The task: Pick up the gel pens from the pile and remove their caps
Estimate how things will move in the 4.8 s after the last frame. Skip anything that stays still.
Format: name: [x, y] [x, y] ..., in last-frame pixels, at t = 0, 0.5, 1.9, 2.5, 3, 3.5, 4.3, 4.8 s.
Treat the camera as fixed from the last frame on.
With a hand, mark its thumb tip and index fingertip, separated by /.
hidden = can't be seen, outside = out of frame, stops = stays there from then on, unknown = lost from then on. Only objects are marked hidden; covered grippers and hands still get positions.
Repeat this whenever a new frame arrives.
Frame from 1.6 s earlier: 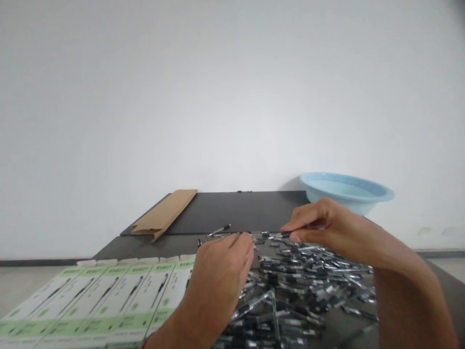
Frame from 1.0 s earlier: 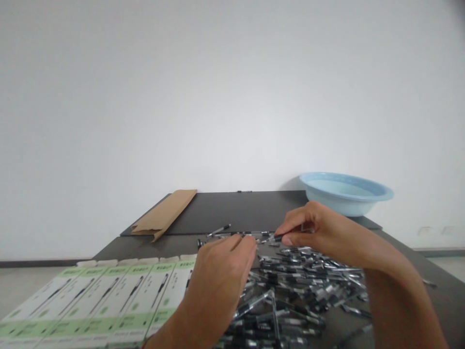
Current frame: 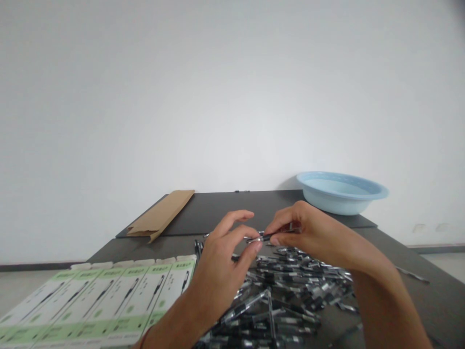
clear gel pen with black grip: [275, 235] [275, 234] [277, 231] [284, 228] [283, 226] outside outside outside
left hand: [256, 240]/[260, 243] [263, 247]/[259, 228] [248, 234]/[251, 236] [241, 263]/[242, 261] [234, 246]/[231, 250] outside/[349, 311] outside outside
right hand: [271, 241]/[264, 241] [271, 240]/[264, 241] [275, 235]/[271, 237] [281, 231]/[276, 235] [280, 231]/[277, 233] outside outside unknown

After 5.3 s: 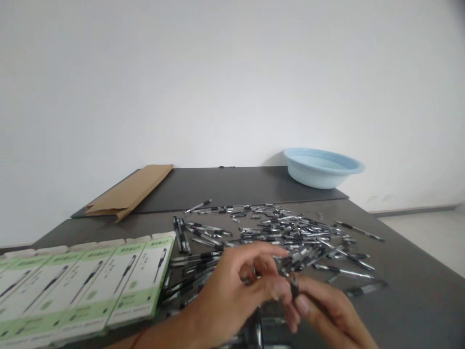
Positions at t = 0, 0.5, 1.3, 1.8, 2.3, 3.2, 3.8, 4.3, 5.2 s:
clear gel pen with black grip: [294, 289] [324, 193] [337, 193] [309, 233] [306, 234] [296, 232] [296, 236] [294, 232] [292, 232]
small silver pen tip: hidden hidden hidden [278, 229] [284, 232] hidden hidden [264, 230] [259, 231]
left hand: [287, 275]/[286, 260] [256, 240]/[264, 240] [285, 221]/[287, 223] [281, 233]/[280, 230] [287, 237]/[287, 235] [282, 229]/[280, 235] [283, 235]/[282, 244] [265, 231]/[266, 231] [261, 235]/[261, 233]
right hand: [295, 296]/[285, 314] [322, 188]/[312, 186] [338, 191]/[324, 191] [306, 235]/[292, 234] [303, 237]/[289, 239] [299, 241]/[283, 236] [298, 242]/[283, 236] [298, 239]/[284, 234] [297, 237]/[285, 231]

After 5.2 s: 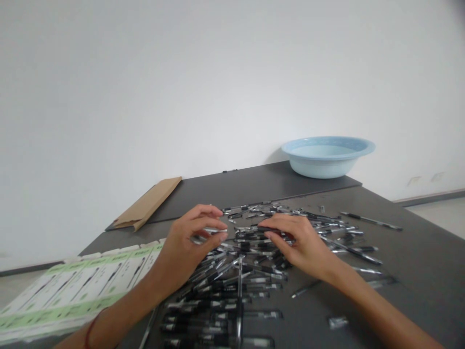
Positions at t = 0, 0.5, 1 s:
clear gel pen with black grip: [264, 229] [309, 190] [303, 214]
left hand: [225, 234]/[227, 232] [270, 224]/[271, 226] [293, 216]/[292, 209]
right hand: [269, 234]/[257, 229] [305, 194]/[300, 190] [303, 218]/[295, 215]

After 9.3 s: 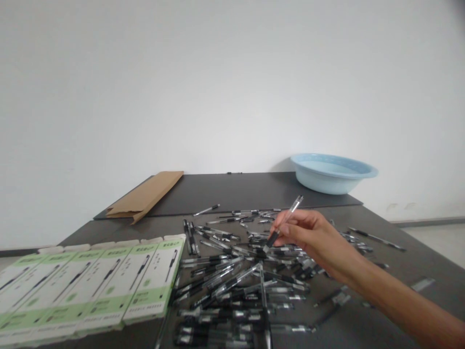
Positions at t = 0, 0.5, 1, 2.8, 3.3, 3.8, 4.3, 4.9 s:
clear gel pen with black grip: [284, 222] [332, 203] [331, 197] [332, 190] [349, 196] [341, 216] [341, 221] [343, 220]
thin gel pen ink refill: hidden [326, 311] [326, 311] hidden hidden hidden [261, 244] [261, 243]
right hand: [277, 225]/[276, 228] [338, 190]/[327, 202] [337, 193]/[326, 196] [330, 189]/[334, 206] [347, 199]/[363, 213] [341, 218]/[373, 232] [346, 225]/[374, 239] [349, 225]/[372, 238]

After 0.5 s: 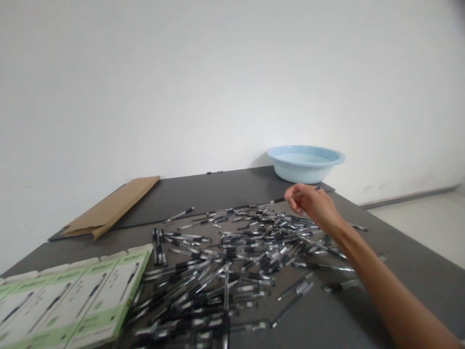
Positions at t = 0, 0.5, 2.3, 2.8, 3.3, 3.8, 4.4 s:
clear gel pen with black grip: [291, 197] [291, 190] [272, 186] [288, 191] [274, 214] [271, 220] [273, 218]
thin gel pen ink refill: [289, 306] [289, 306] hidden hidden hidden [200, 253] [198, 252]
right hand: [295, 183]/[287, 195] [295, 186]/[287, 189] [268, 186]/[275, 203] [285, 194]/[303, 207] [273, 216]/[303, 227] [275, 224]/[302, 235] [276, 224]/[301, 234]

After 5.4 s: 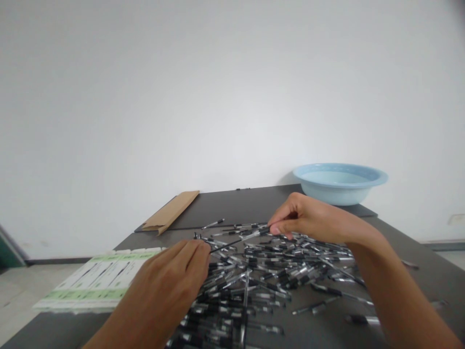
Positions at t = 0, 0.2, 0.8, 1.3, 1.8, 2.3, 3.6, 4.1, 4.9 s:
clear gel pen with black grip: [272, 230] [263, 238] [350, 173] [366, 166] [382, 162] [333, 170] [285, 197] stops
small silver pen tip: hidden hidden hidden hidden hidden hidden hidden [250, 255] [258, 264]
left hand: [191, 263]/[207, 262] [237, 251]/[238, 247] [295, 300]/[306, 297] [321, 303]/[320, 299] [317, 290]/[315, 282] [231, 269]/[235, 273] [250, 241]/[250, 242] [254, 258]/[259, 255] [271, 280]/[260, 271]
right hand: [272, 233]/[291, 243] [266, 240]/[283, 252] [343, 171]/[341, 182] [355, 162]/[360, 177] [371, 156]/[369, 170] [328, 168]/[328, 181] [281, 196]/[286, 209] stops

